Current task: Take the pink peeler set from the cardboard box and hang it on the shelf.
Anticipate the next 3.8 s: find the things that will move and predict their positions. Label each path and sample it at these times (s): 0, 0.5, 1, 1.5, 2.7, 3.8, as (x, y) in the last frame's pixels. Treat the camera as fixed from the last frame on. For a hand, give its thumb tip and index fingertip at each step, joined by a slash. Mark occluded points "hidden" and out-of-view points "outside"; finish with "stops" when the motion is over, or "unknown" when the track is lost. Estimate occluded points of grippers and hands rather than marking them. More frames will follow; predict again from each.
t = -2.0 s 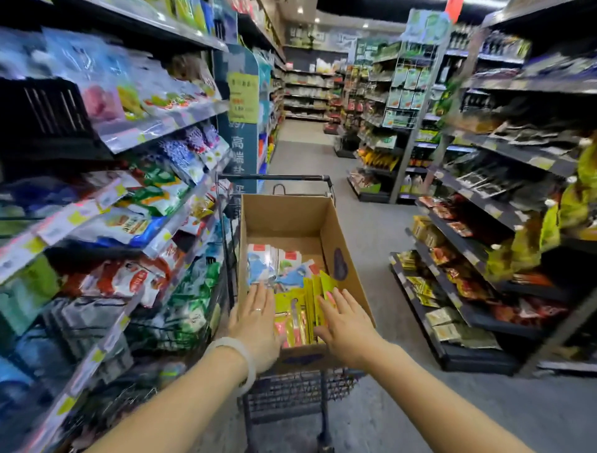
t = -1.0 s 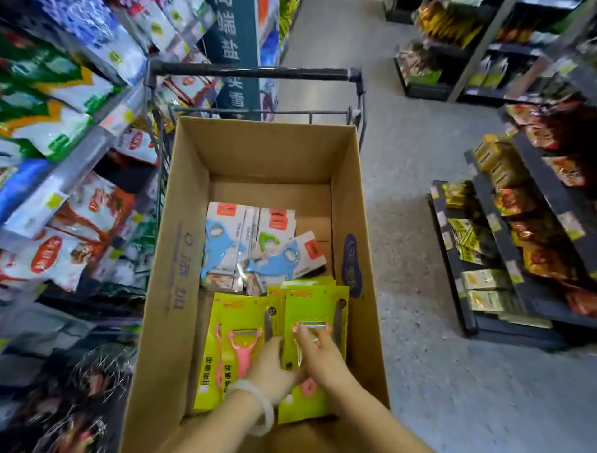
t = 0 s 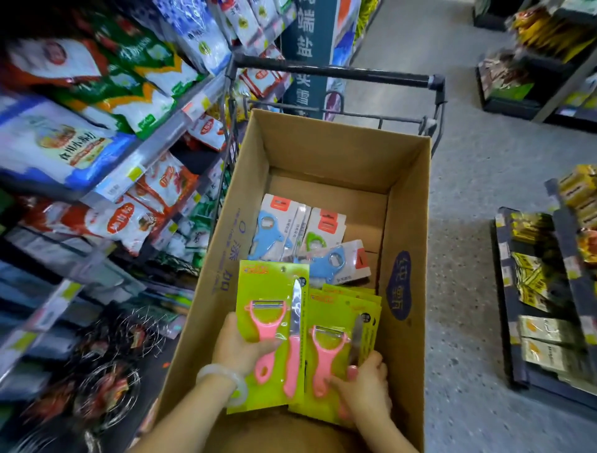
pink peeler and knife set on green card: (271, 334) (223, 321) outside hidden hidden hidden
pink peeler and knife set on green card: (336, 355) (315, 279) outside hidden hidden hidden
left hand: (281, 345)/(254, 326) (233, 338)/(198, 314) unknown
right hand: (324, 377)/(362, 359) (321, 290)/(330, 287) outside unknown

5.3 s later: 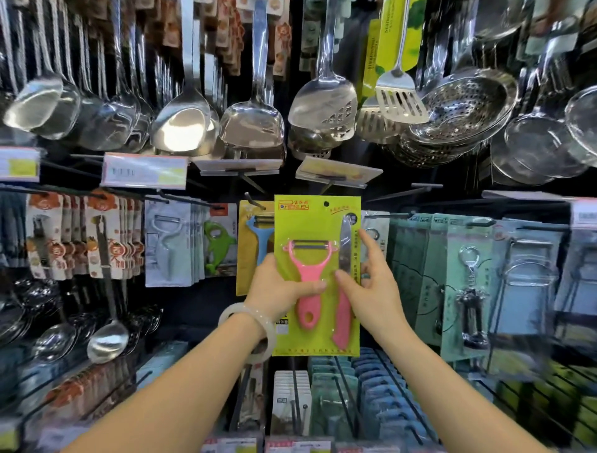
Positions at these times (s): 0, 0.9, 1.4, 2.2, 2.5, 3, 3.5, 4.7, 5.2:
pink peeler and knife set on green card: (315, 276) (295, 245) stops
left hand: (336, 287)/(289, 258) outside/(466, 399) unknown
right hand: (336, 270)/(357, 223) outside/(494, 413) unknown

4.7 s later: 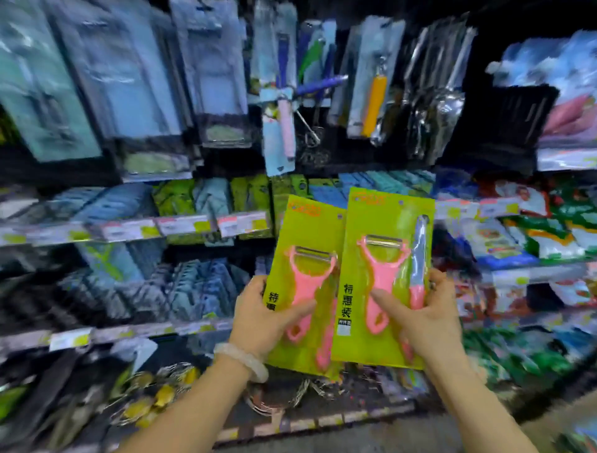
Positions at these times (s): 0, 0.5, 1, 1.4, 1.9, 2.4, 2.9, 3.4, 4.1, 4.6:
pink peeler and knife set on green card: (303, 285) outside outside outside outside outside outside outside outside outside
pink peeler and knife set on green card: (382, 278) outside outside outside outside outside outside outside outside hidden
left hand: (314, 305)/(290, 290) outside outside outside outside outside outside outside outside outside
right hand: (369, 291)/(412, 271) outside/(40, 230) outside outside outside outside outside outside outside outside

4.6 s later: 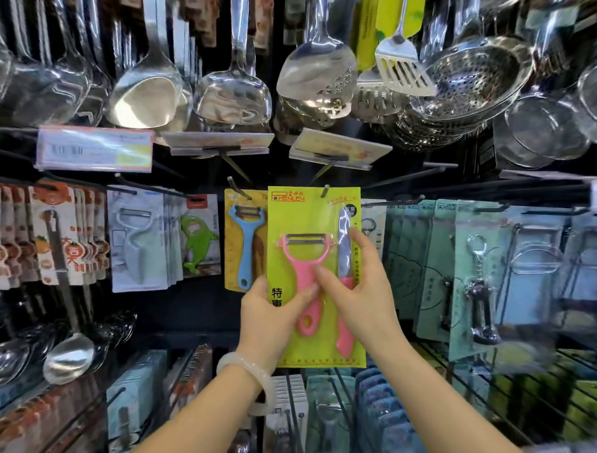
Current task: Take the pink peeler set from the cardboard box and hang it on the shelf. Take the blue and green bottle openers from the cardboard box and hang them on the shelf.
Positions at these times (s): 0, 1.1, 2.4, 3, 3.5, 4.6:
left hand: (319, 284)/(300, 282) outside unknown
right hand: (315, 265)/(348, 220) outside unknown

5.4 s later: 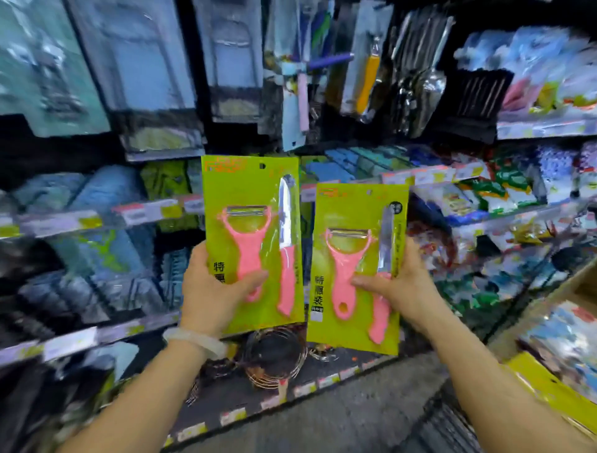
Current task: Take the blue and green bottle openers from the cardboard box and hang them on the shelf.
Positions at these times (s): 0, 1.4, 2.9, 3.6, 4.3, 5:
pink peeler and knife set on green card: (253, 243) outside outside outside hidden hidden
pink peeler and knife set on green card: (357, 268) outside hidden hidden hidden hidden
left hand: (269, 272)/(234, 242) outside outside outside (395, 361)/(420, 283) (554, 327)/(572, 283)
right hand: (349, 283)/(375, 240) outside outside outside (422, 385)/(490, 349) outside

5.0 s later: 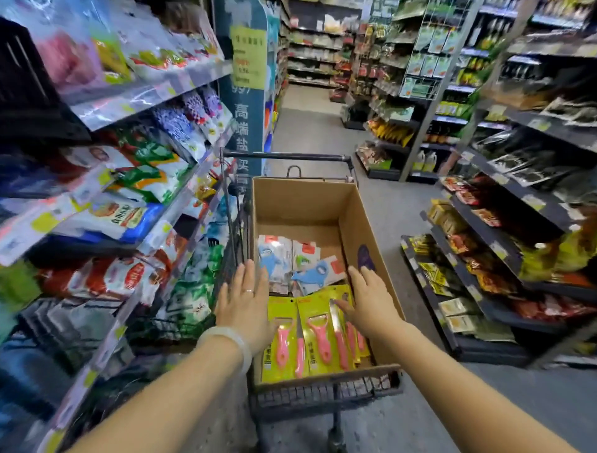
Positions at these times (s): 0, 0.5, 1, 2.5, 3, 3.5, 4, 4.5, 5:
pink peeler and knife set on green card: (283, 341) (283, 341) (288, 339) (245, 282) (208, 273) outside hidden hidden hidden
pink peeler and knife set on green card: (324, 334) (324, 334) (327, 325) (308, 309) (282, 240) (74, 396) hidden hidden hidden
left hand: (281, 313)/(263, 261) (304, 317)/(283, 280) (311, 311)/(290, 287) (269, 266)/(232, 260) (241, 262)/(201, 258) outside unknown
right hand: (334, 296)/(350, 263) (313, 334)/(337, 303) (329, 295)/(337, 292) (312, 306)/(316, 303) (293, 233)/(289, 218) (97, 386)/(74, 356) unknown

